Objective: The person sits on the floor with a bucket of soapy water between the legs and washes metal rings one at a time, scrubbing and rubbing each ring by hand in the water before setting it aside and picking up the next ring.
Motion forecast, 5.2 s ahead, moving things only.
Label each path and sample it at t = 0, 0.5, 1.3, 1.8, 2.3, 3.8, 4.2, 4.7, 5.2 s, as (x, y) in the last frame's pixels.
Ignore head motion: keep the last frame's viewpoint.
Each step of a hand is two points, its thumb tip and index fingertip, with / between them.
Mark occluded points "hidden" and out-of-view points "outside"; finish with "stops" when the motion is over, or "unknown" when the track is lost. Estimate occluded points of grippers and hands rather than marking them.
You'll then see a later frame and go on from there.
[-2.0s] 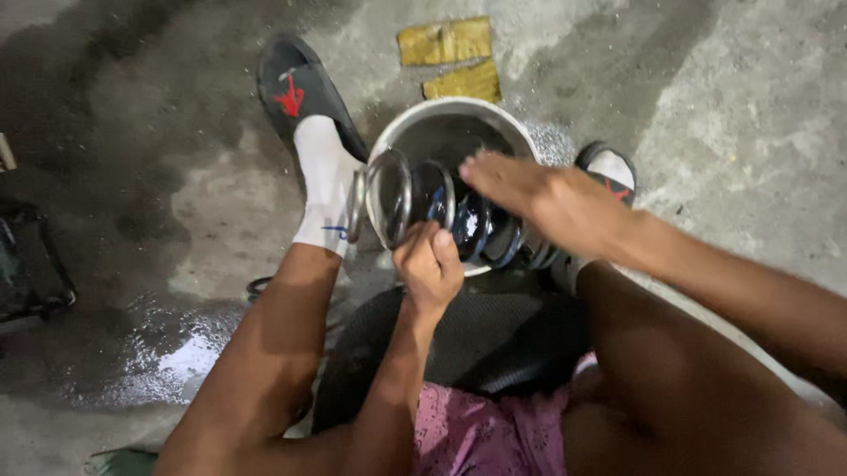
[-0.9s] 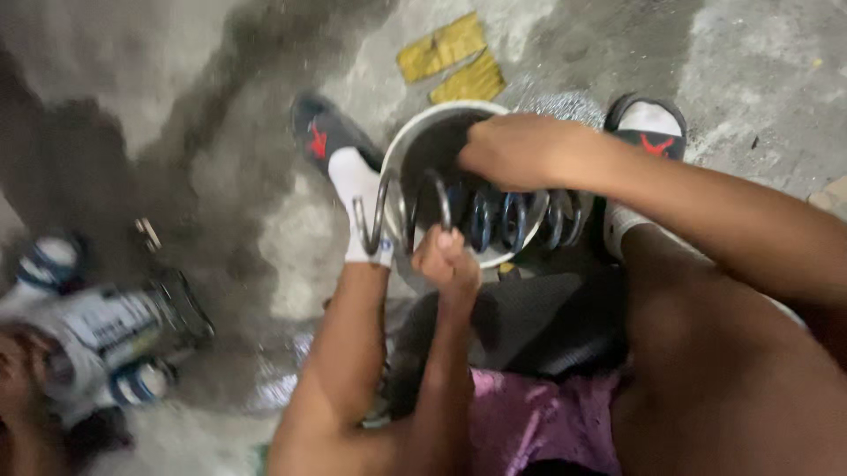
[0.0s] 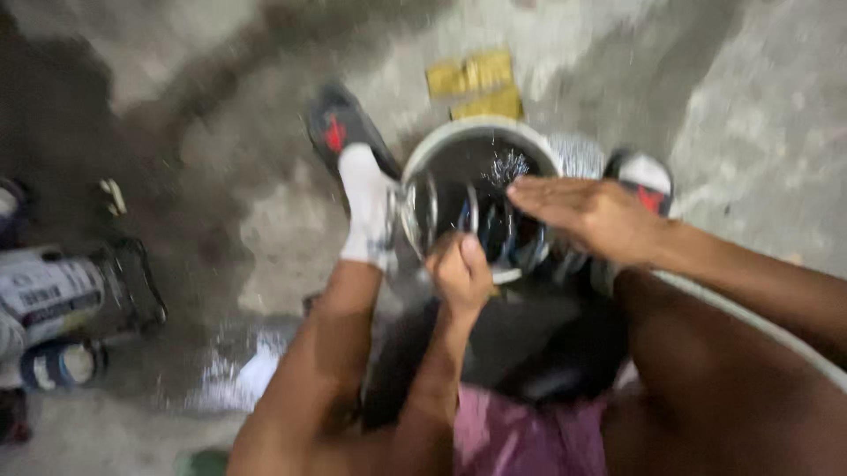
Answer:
metal coil spring: (484, 222) (470, 235) (476, 234) (468, 231) (478, 213) (498, 198) (509, 186) (508, 183) (504, 192)
small dark sandpaper piece: hidden hidden hidden hidden hidden hidden hidden (547, 168) (598, 140)
left hand: (469, 239)/(472, 252) (447, 250)/(453, 264) (455, 247)/(460, 260) (458, 240)/(458, 256) (461, 226)/(462, 226) (520, 219)/(515, 206) (532, 196)/(526, 192) (532, 194)/(531, 203) (524, 203)/(523, 211)
right hand: (564, 207)/(510, 187) (497, 185)/(470, 173) (501, 182)/(496, 176) (530, 232)/(491, 200) (536, 243)/(490, 228) (564, 153)/(558, 151) (559, 159)/(526, 147) (573, 192)/(546, 179) (606, 134)/(601, 124)

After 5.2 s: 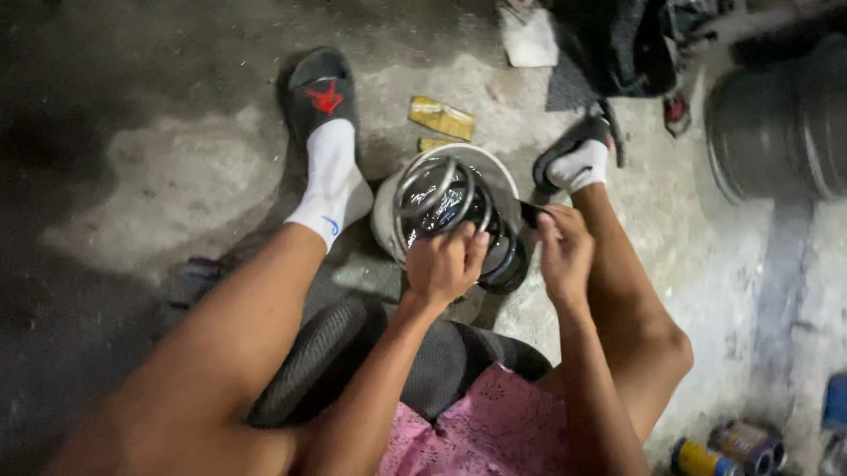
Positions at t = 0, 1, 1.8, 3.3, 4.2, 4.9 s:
metal coil spring: (466, 222) (452, 230) stops
small dark sandpaper piece: (532, 213) (498, 234) (496, 231) (520, 232) (505, 228) (490, 204)
left hand: (484, 235)/(471, 243) (470, 245)/(456, 253) (455, 245)/(437, 260) (461, 243)/(447, 262) (459, 244)/(452, 258) (457, 240)/(449, 255)
right hand: (540, 210)/(536, 203) (494, 251)/(498, 237) (505, 234)/(507, 232) (510, 236)/(515, 223) (491, 225)/(501, 224) (481, 208)/(490, 201)

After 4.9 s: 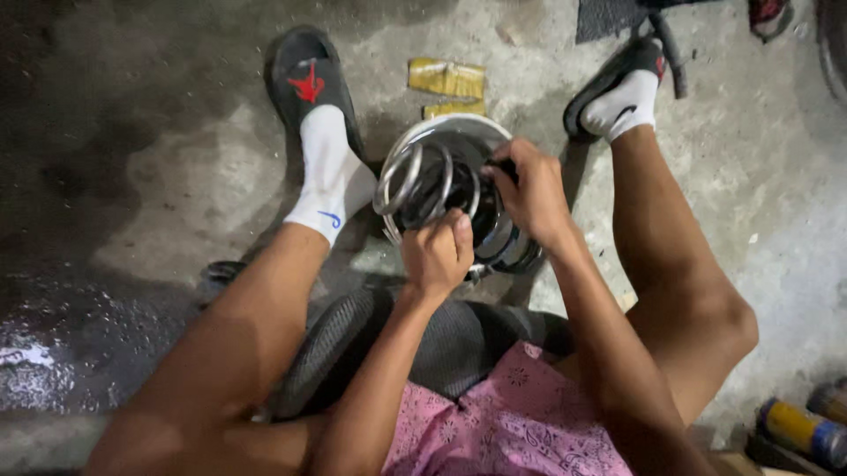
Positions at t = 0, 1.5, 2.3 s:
small dark sandpaper piece: (503, 168) (515, 224) (502, 213)
right hand: (494, 174)/(503, 165) (502, 213)/(512, 213) (480, 205)/(500, 207)

